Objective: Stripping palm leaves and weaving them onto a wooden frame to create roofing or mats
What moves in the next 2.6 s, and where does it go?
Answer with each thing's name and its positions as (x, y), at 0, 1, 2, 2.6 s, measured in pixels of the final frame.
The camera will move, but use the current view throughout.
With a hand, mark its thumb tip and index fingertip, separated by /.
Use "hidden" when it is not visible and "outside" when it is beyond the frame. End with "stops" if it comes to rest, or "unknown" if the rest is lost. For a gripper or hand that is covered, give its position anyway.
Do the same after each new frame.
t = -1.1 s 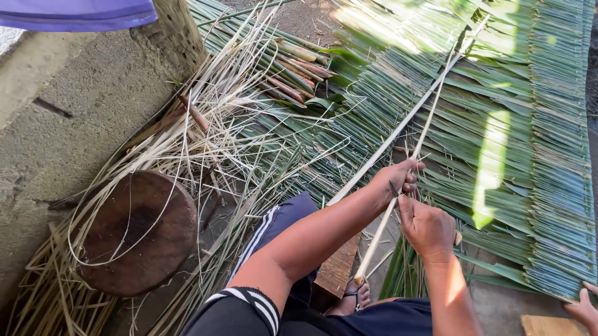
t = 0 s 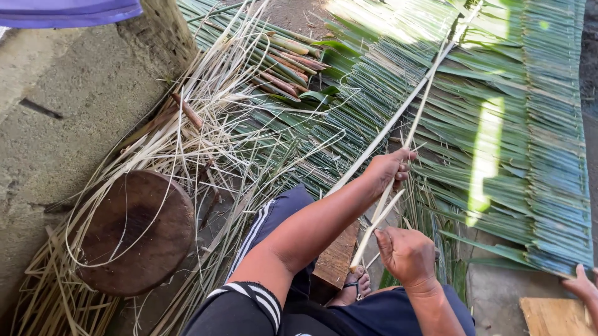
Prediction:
long pale palm strip: (407, 145) (400, 152) (477, 157) (470, 155)
small knife: hidden (417, 264) (507, 241) (501, 252)
left hand: (408, 151)/(415, 158) (398, 168)/(401, 173) (363, 192)/(368, 191) (360, 197)/(358, 197)
right hand: (380, 233)/(388, 244) (404, 255)/(400, 275) (495, 247)/(470, 244) (488, 258)/(464, 255)

